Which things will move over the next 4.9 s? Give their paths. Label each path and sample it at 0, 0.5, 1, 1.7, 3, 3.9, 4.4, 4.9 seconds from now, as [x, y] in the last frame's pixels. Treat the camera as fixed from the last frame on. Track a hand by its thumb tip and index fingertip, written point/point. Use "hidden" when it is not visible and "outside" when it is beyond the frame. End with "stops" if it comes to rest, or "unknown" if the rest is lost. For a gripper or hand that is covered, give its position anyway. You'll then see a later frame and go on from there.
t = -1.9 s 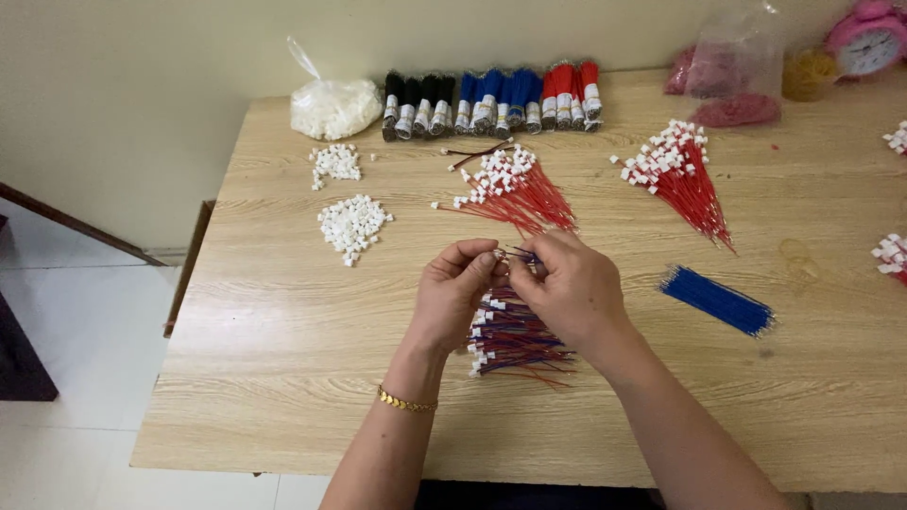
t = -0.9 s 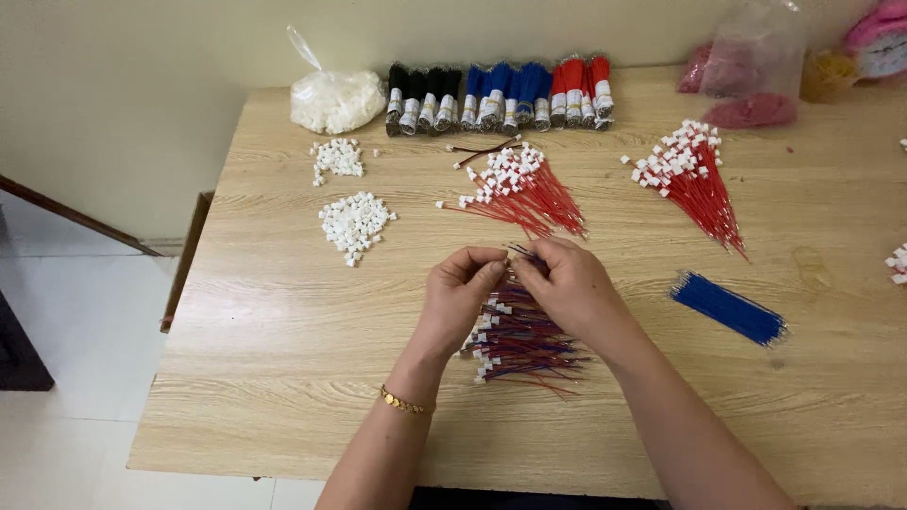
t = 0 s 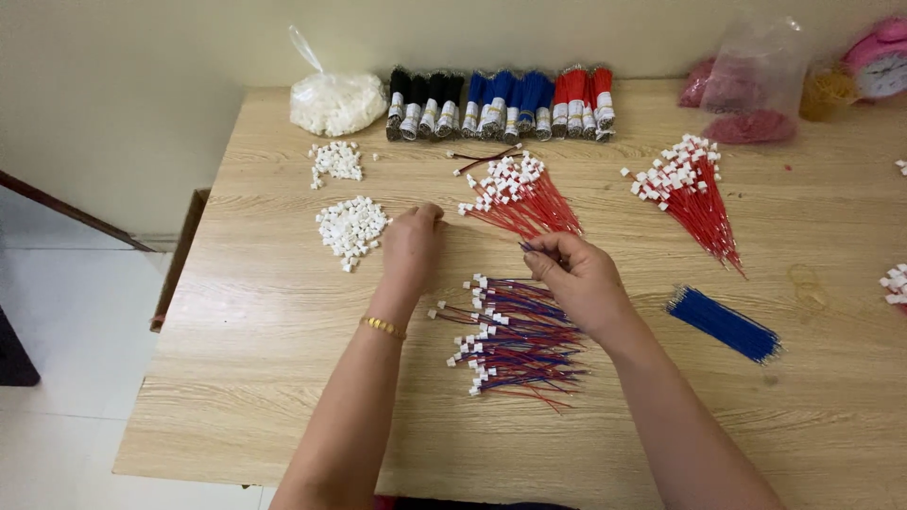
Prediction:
red wire with white connector: [471, 217] [510, 274] [510, 283] [512, 281] hidden hidden hidden hidden
red wire with white connector: hidden [495, 230] [495, 230] [495, 230] [492, 244] [501, 248] [511, 275] [511, 286]
small bunch of a few blue wires: [543, 254] [543, 281] [550, 284] [549, 282] [559, 234] [549, 259] [543, 287] [544, 295]
left hand: [443, 230]/[440, 220] [499, 273]/[501, 265] [496, 278]/[505, 267] [497, 278]/[505, 267] [486, 245]/[480, 236] [481, 245]/[478, 240] [495, 269]/[507, 263] [492, 273]/[507, 270]
right hand: [530, 257]/[529, 247] [523, 280]/[523, 273] [520, 289]/[526, 288] [523, 284]/[528, 287] [552, 232]/[551, 239] [529, 260]/[532, 252] [526, 279]/[528, 277] [525, 292]/[528, 291]

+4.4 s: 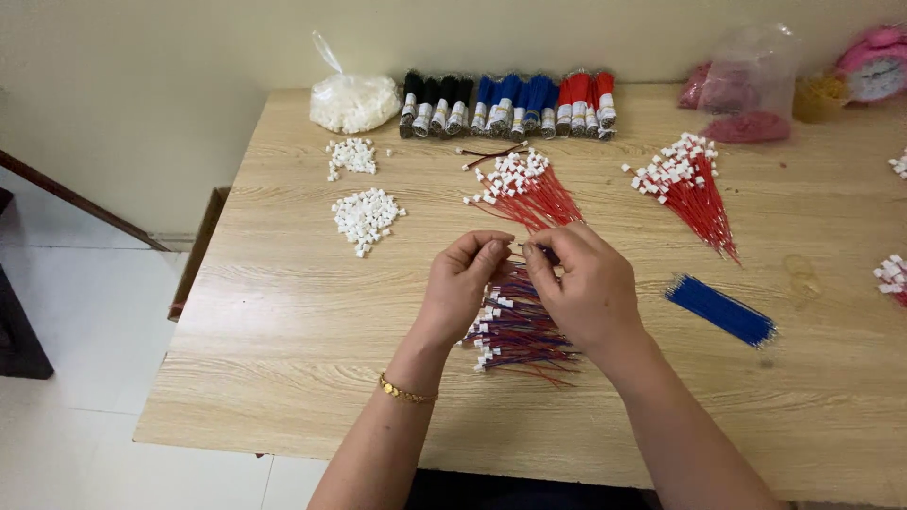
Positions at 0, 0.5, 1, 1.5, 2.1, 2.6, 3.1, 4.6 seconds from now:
red wire with white connector: [496, 211] [496, 211] [496, 211] [496, 211] [496, 211] [496, 211] [500, 216] [521, 249]
small bunch of a few blue wires: [544, 254] [545, 262] [539, 262] [545, 262] [543, 265] [549, 238] [558, 237] hidden
left hand: [500, 245]/[511, 239] [497, 248]/[511, 246] [499, 247]/[511, 244] [501, 248]/[510, 240] [502, 250]/[509, 248] [501, 262]/[503, 260] [475, 207]/[470, 200] [496, 254]/[502, 245]
right hand: [529, 246]/[530, 245] [528, 259]/[531, 260] [524, 263]/[531, 267] [526, 259]/[533, 264] [523, 261]/[532, 270] [543, 247]/[540, 255] [544, 240]/[543, 237] [523, 260]/[527, 262]

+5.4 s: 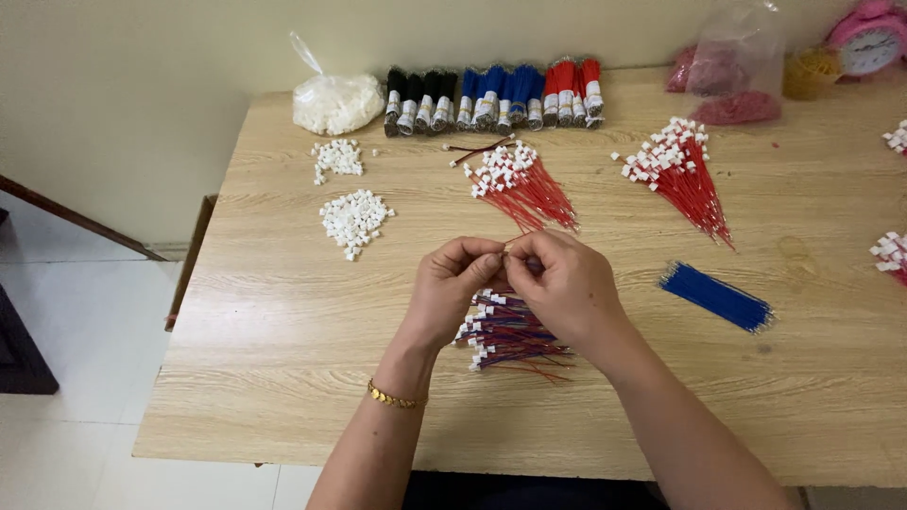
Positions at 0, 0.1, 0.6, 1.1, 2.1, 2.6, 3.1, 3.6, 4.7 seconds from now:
red wire with white connector: hidden hidden hidden hidden [514, 215] [621, 247] [629, 266] [498, 250] [449, 243]
thick handful of blue wires: hidden hidden hidden [704, 286] [747, 256] [823, 246] [723, 222] [550, 247] [474, 234]
left hand: [495, 256]/[501, 244] [493, 257]/[498, 245] [462, 270]/[465, 253] [462, 268]/[463, 260] [489, 235]/[493, 223] [586, 252]/[590, 230] [594, 242]/[590, 228] [481, 248]/[484, 236] [436, 245]/[445, 234]
right hand: [508, 259]/[512, 261] [509, 261]/[513, 260] [581, 260]/[580, 256] [702, 300]/[714, 284] [749, 269]/[744, 270] [814, 254]/[781, 250] [693, 225]/[688, 235] [518, 259]/[523, 255] [456, 248]/[467, 248]

